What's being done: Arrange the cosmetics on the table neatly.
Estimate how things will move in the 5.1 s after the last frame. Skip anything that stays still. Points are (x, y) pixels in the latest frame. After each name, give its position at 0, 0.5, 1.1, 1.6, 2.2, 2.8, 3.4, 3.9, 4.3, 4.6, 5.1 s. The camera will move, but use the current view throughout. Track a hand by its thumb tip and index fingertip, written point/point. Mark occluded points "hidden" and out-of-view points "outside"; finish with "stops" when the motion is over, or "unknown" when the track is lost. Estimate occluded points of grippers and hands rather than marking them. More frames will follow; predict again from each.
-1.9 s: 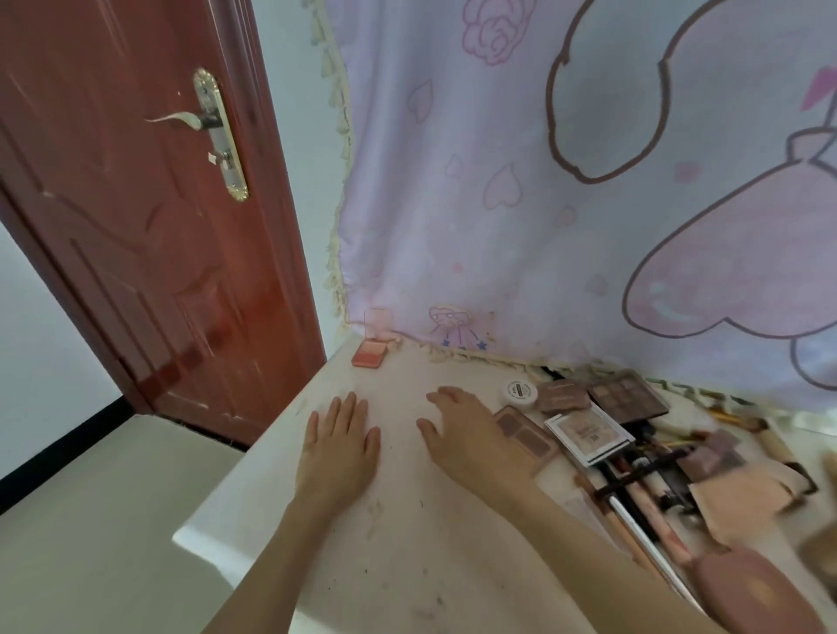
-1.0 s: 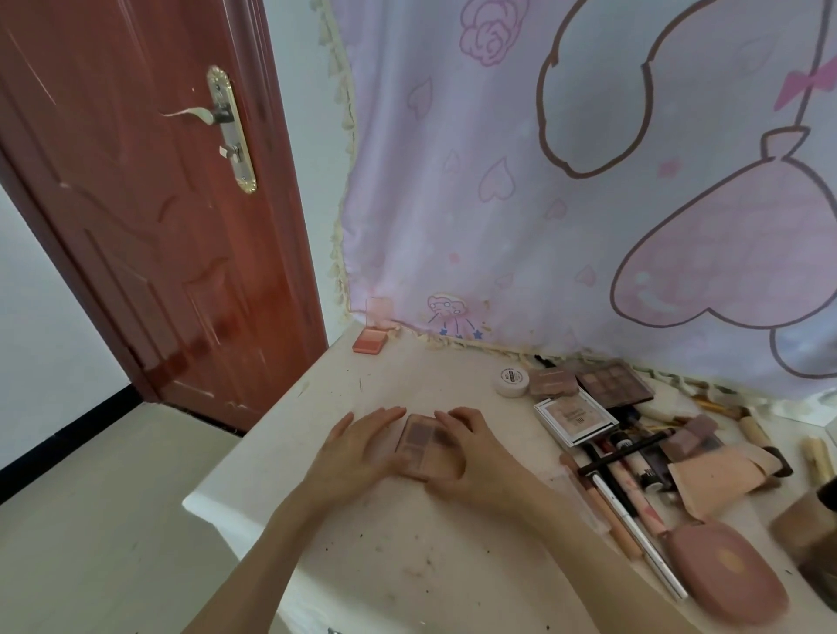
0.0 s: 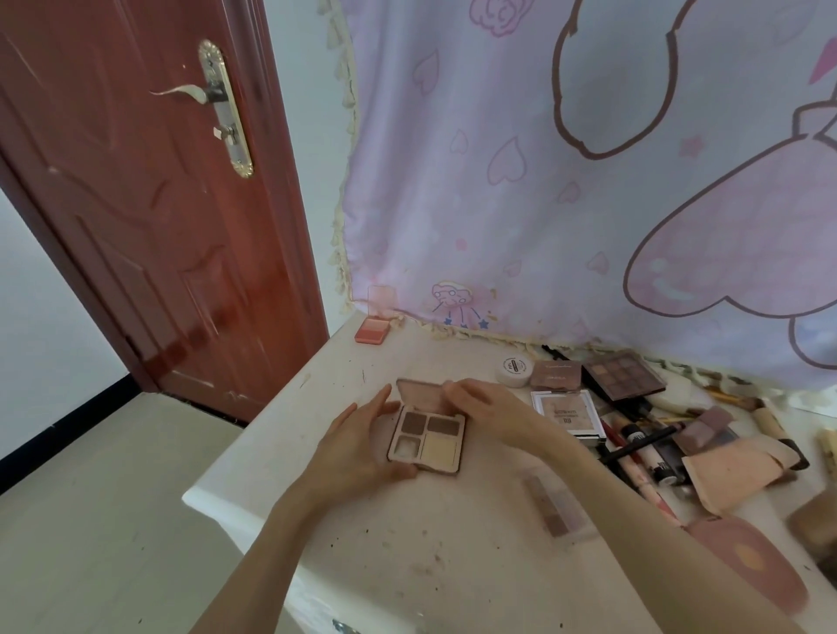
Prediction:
pink four-pan contour palette: (426, 437) (420, 374) (407, 343) stops
small reddish-brown eyeshadow palette: (556, 374) (556, 374) (556, 374) (556, 374) (542, 372) (486, 359) (435, 397) (441, 404) (434, 396) (444, 390) (442, 386)
left hand: (420, 461)/(389, 377) (399, 384)/(384, 367) (391, 354)/(368, 345) (386, 353)/(356, 339) (393, 398)/(376, 368) (400, 396)/(387, 367) (448, 421)/(425, 356) (456, 428)/(435, 365) (449, 417)/(420, 363) (464, 408)/(429, 360) (456, 401)/(415, 362)
right hand: (441, 383)/(436, 399) (460, 339)/(448, 344) (442, 314)/(437, 327) (441, 314)/(442, 327) (532, 379)/(541, 366) (462, 351)/(469, 359) (426, 380)/(421, 402) (437, 384)/(426, 411) (461, 367)/(442, 387) (449, 384)/(439, 388) (487, 358)/(474, 369)

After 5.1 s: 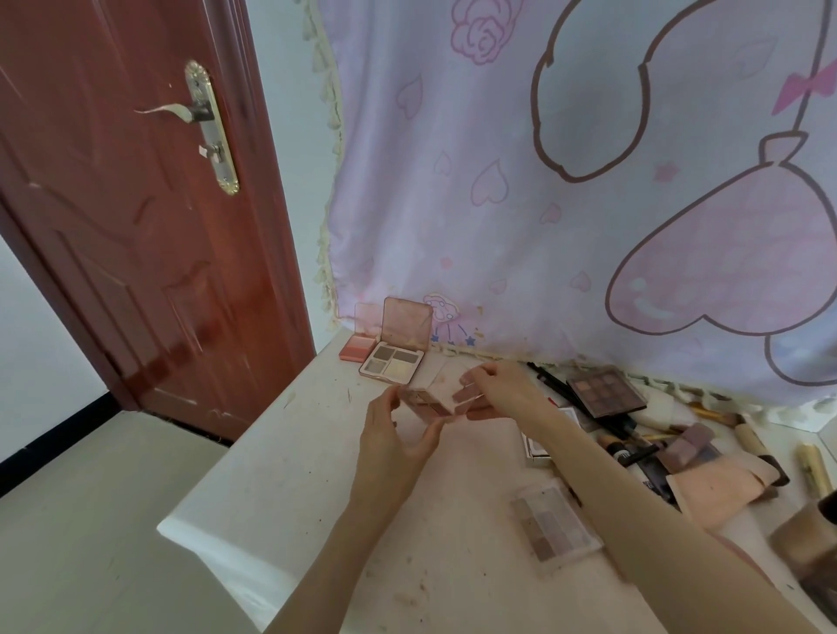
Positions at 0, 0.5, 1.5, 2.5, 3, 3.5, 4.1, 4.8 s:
small reddish-brown eyeshadow palette: (428, 404) (435, 384) (439, 368) stops
black nine-pan eyeshadow palette: (607, 393) (607, 393) (607, 393) (551, 402) (513, 409) (508, 421) (493, 442) (403, 452)
left hand: (442, 419)/(401, 380) (445, 397)/(407, 374) (448, 411)/(440, 383) (450, 431)/(441, 395) (473, 410)/(479, 401) (481, 440)/(501, 427) (491, 429)/(499, 422) (349, 403)/(363, 411)
right hand: (474, 375)/(460, 386) (471, 338)/(460, 345) (490, 341)/(489, 338) (551, 357)/(555, 353) (532, 373)/(504, 377) (519, 402)/(516, 388) (472, 486)/(494, 382) (398, 494)/(426, 415)

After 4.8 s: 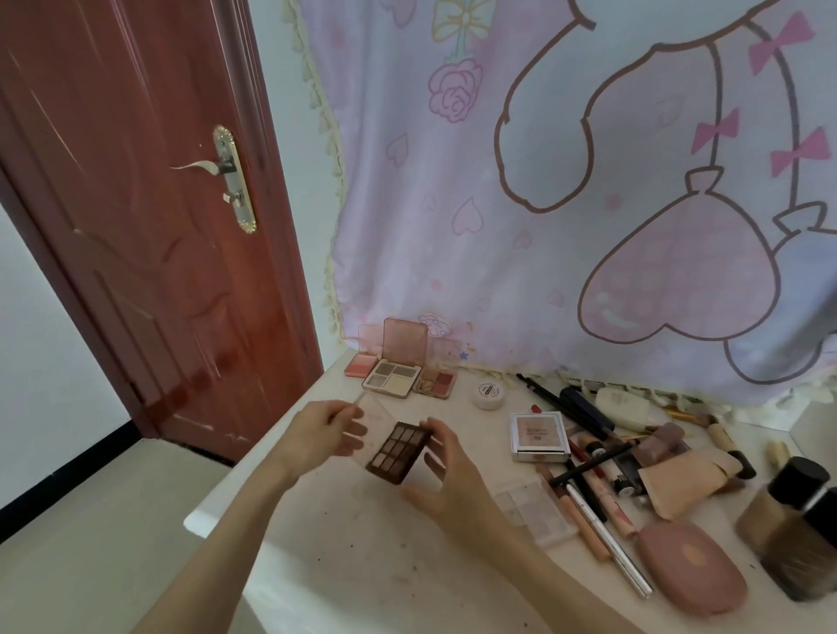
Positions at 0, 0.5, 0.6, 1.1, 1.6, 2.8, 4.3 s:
black nine-pan eyeshadow palette: (398, 451) (352, 458) (346, 450) (322, 410) (331, 397) stops
silver square mirrored compact: (539, 435) (539, 435) (539, 435) (539, 435) (539, 435) (539, 435) (430, 440)
left hand: (350, 409)/(362, 417) (349, 380)/(361, 389) (351, 375)/(363, 381) (328, 353)/(336, 353) (340, 339)/(347, 334) (318, 410)/(302, 386) (426, 467)/(411, 413)
right hand: (392, 487)/(418, 419) (357, 487)/(385, 422) (353, 484)/(387, 418) (334, 447)/(352, 405) (329, 443)/(346, 402) (357, 447)/(360, 415) (442, 411)/(406, 431)

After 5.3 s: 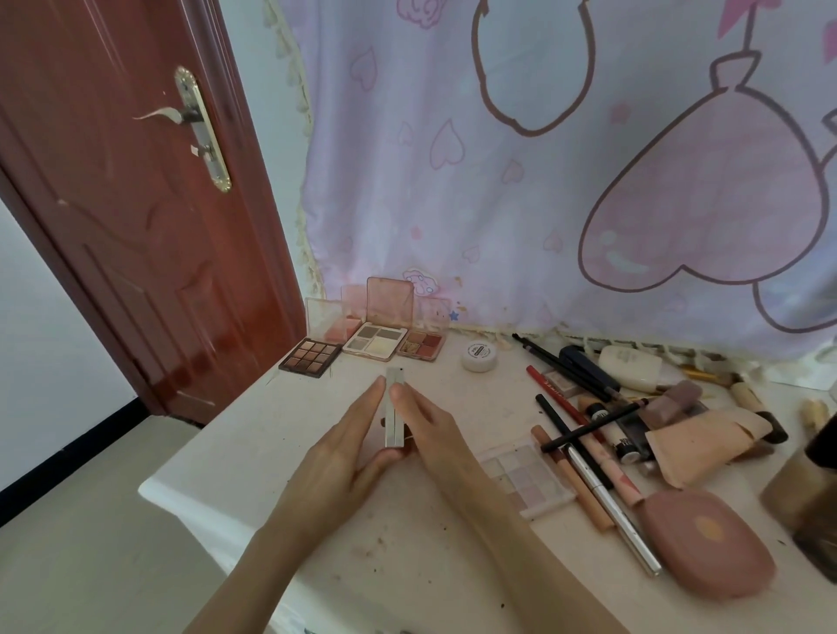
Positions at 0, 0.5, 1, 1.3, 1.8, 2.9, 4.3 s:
silver square mirrored compact: (394, 408) (390, 417) (420, 393) (416, 393) (406, 397) (399, 387) (336, 368)
left hand: (403, 444)/(388, 375) (412, 454)/(386, 375) (421, 430)/(422, 355) (406, 411)/(425, 381) (373, 347)/(382, 324) (397, 409)/(394, 383) (346, 394)/(337, 394)
right hand: (389, 386)/(371, 387) (386, 390)/(365, 408) (426, 360)/(387, 383) (430, 364)/(383, 390) (417, 367)/(379, 390) (412, 388)/(383, 378) (377, 328)/(375, 344)

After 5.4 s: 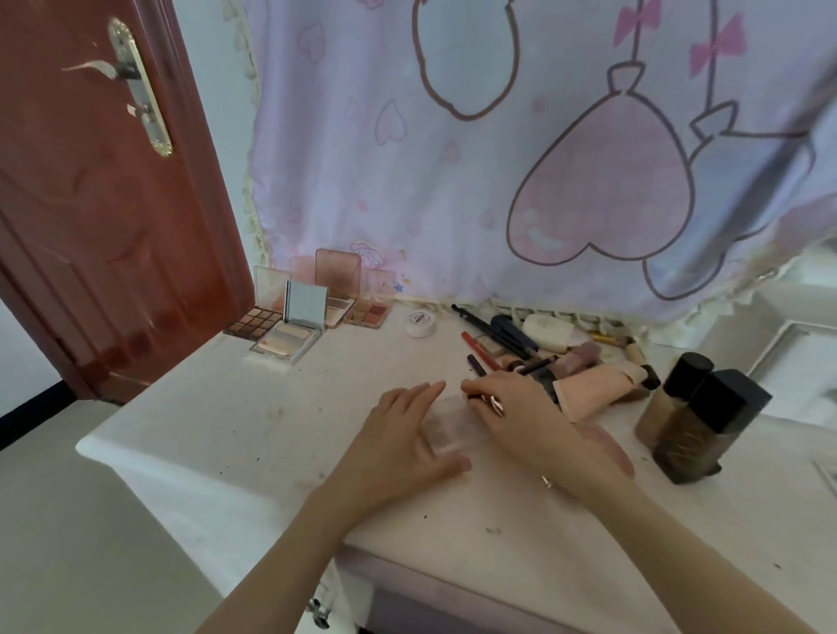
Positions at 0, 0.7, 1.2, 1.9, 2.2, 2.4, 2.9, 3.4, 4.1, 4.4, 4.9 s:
white nine-pan palette with translucent lid: (454, 426) (439, 391) (434, 385) (351, 370) (339, 349) (341, 347) (351, 326) (364, 320) (354, 334) (331, 347) (346, 346)
left hand: (466, 454)/(443, 376) (451, 420)/(441, 375) (441, 415)/(436, 376) (340, 297)/(341, 315) (325, 309)/(328, 291) (349, 372)/(332, 318) (354, 340)/(351, 317) (364, 332)/(363, 317) (350, 289)/(352, 290) (369, 285)/(356, 285) (389, 283)/(363, 290)
right hand: (469, 395)/(456, 380) (444, 387)/(424, 370) (441, 378)/(420, 367) (379, 349)/(352, 354) (354, 341)/(349, 328) (358, 345)/(352, 323) (364, 317)/(344, 312) (369, 313)/(351, 313) (364, 320)/(345, 316) (363, 344)/(369, 331) (345, 355)/(379, 322)

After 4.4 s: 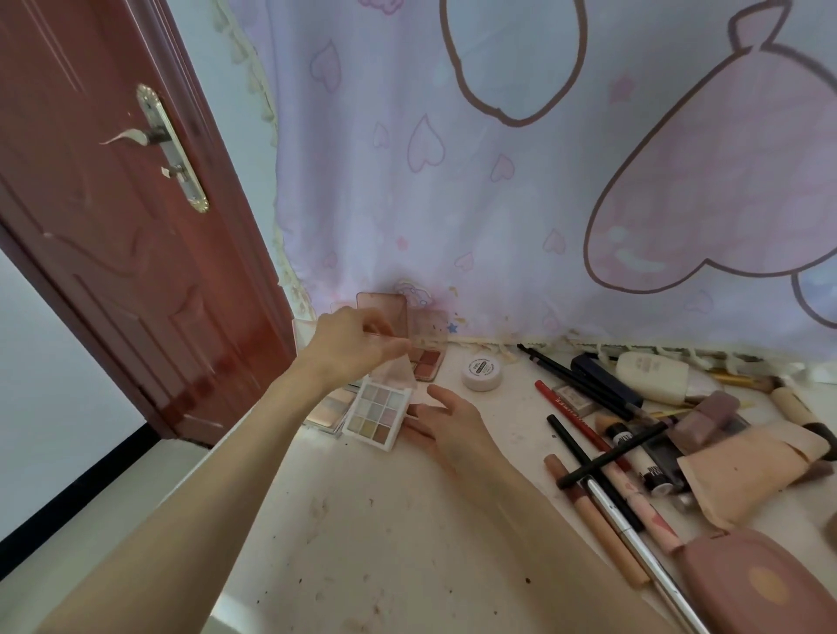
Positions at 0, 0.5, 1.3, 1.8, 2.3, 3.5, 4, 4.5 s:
white nine-pan palette with translucent lid: (377, 413) (393, 408) (402, 402) (395, 407) stops
cream oval cosmetic bottle: (659, 378) (659, 378) (659, 378) (659, 378) (642, 367) (629, 505) (762, 587) outside
left hand: (414, 340)/(399, 340) (438, 329)/(409, 339) (419, 340)/(420, 318) (494, 460)/(512, 434) (507, 461)/(522, 418) (596, 493)/(581, 453) (676, 422)/(649, 521) outside
right hand: (413, 409)/(419, 386) (393, 422)/(431, 374) (418, 416)/(439, 380) (619, 399)/(614, 377) (648, 387)/(655, 360) (622, 466)/(591, 485) (722, 604)/(731, 531) outside

